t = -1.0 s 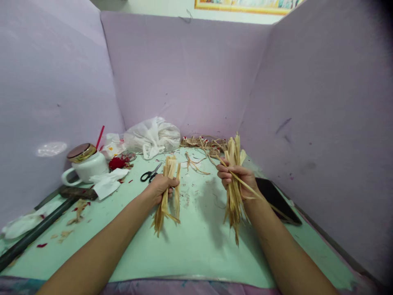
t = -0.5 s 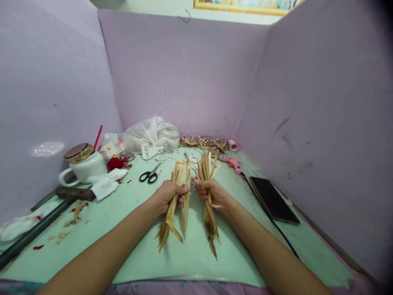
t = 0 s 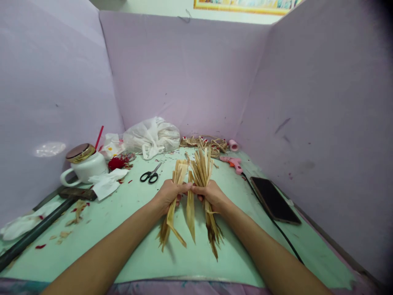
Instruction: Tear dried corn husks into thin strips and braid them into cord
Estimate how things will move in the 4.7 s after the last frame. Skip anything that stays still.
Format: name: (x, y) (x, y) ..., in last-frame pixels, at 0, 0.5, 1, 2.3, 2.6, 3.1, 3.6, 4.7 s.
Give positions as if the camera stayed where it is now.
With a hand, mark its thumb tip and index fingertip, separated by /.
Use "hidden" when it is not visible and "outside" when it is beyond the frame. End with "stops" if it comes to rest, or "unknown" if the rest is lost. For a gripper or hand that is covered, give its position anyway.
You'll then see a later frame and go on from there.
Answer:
left hand: (194, 185)/(188, 188) (191, 187)/(186, 187) (190, 188)/(186, 187) (186, 186)/(184, 185) (187, 188)/(184, 187) (193, 191)/(190, 190) (188, 195)/(187, 192) (190, 190)/(186, 188)

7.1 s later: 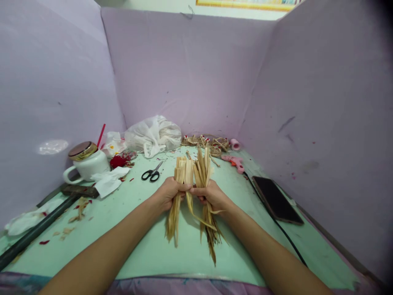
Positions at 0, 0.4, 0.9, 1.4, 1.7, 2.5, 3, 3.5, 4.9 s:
bunch of thin corn husk strips: (206, 199) (209, 198) (207, 199) (205, 214) (205, 214) (195, 216) stops
left hand: (194, 188)/(191, 186) (186, 182)/(180, 181) (189, 185)/(186, 185) (197, 187)/(188, 188) (194, 187)/(189, 187) (187, 188)/(186, 185) stops
right hand: (190, 191)/(196, 190) (193, 186)/(200, 186) (191, 186)/(193, 187) (186, 201)/(180, 188) (186, 203)/(182, 194) (193, 181)/(203, 189) (193, 184)/(202, 189) (193, 184)/(203, 189) (196, 182)/(195, 189)

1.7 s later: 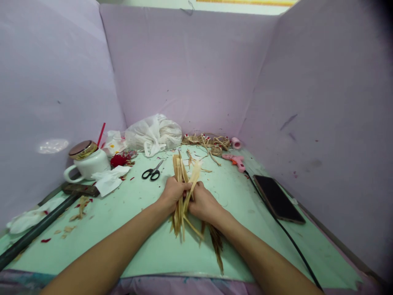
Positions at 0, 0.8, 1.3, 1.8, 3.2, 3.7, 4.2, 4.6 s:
bunch of thin corn husk strips: (206, 213) (196, 215) (196, 215) (196, 215) (196, 215) (196, 215) (200, 215) (203, 212)
right hand: (187, 202)/(183, 192) (194, 180)/(204, 187) (194, 183)/(203, 187) (194, 182)/(203, 188) (196, 181)/(196, 188) (199, 174)/(193, 186) (192, 179)/(184, 185) (192, 183)/(186, 184)

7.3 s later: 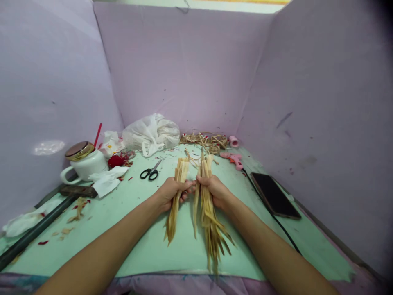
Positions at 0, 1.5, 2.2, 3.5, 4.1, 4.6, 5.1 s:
left hand: (193, 183)/(191, 186) (190, 187)/(194, 180) (189, 183)/(193, 178) (191, 186)/(191, 180) (193, 188)/(193, 181) (193, 190)/(194, 183) (195, 190)/(194, 184)
right hand: (195, 177)/(196, 180) (193, 180)/(194, 178) (192, 183)/(194, 180) (194, 185)/(195, 181) (192, 187)/(193, 182) stops

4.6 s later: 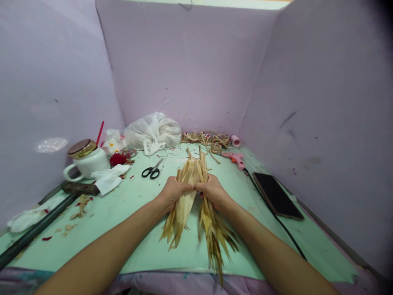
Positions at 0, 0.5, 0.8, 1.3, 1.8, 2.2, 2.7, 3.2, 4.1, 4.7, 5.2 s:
bunch of wide dried corn husks: (181, 199) (182, 200) (181, 199) (176, 196) (177, 196) (175, 193) (175, 193) (177, 195) stops
left hand: (195, 189)/(196, 182) (197, 189)/(196, 183) (197, 190)/(196, 184) (189, 171)/(191, 180) (193, 182)/(189, 183) (187, 181)/(184, 181) (188, 181)/(184, 182) (192, 184)/(187, 185) (189, 183)/(184, 185) (187, 179)/(181, 181) (193, 184)/(188, 183)
right hand: (195, 187)/(195, 182) (194, 188)/(193, 182) (194, 188)/(194, 182) (197, 180)/(206, 176) (193, 180)/(196, 177) (192, 178)/(197, 178) (196, 182)/(198, 177) (191, 183)/(190, 178) (193, 186)/(194, 178) (197, 184)/(199, 178) (195, 185)/(199, 180)

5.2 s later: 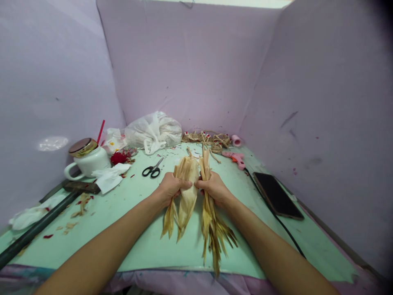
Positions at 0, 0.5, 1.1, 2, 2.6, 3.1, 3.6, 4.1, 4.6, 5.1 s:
bunch of wide dried corn husks: (180, 195) (176, 192) (172, 187) (177, 188) (179, 188) (178, 187) (168, 183) (177, 188) (179, 191) (181, 193)
bunch of thin corn husk strips: (209, 202) (211, 201) (244, 191) (211, 205) (208, 202) (210, 201) (225, 188) (213, 205) (209, 205) (206, 205)
left hand: (194, 183)/(188, 182) (190, 183)/(185, 182) (182, 174)/(175, 176) (189, 178)/(181, 182) (191, 180)/(185, 182) (189, 180)/(185, 182) (177, 172)/(169, 174) (189, 178)/(183, 181) (194, 183)/(187, 185) (190, 187)/(186, 188)
right hand: (195, 184)/(199, 179) (201, 179)/(204, 173) (234, 162)/(231, 155) (194, 181)/(197, 177) (199, 183)/(198, 178) (203, 179)/(204, 176) (225, 165)/(227, 162) (200, 181)/(202, 177) (195, 184)/(197, 179) (194, 186)/(192, 179)

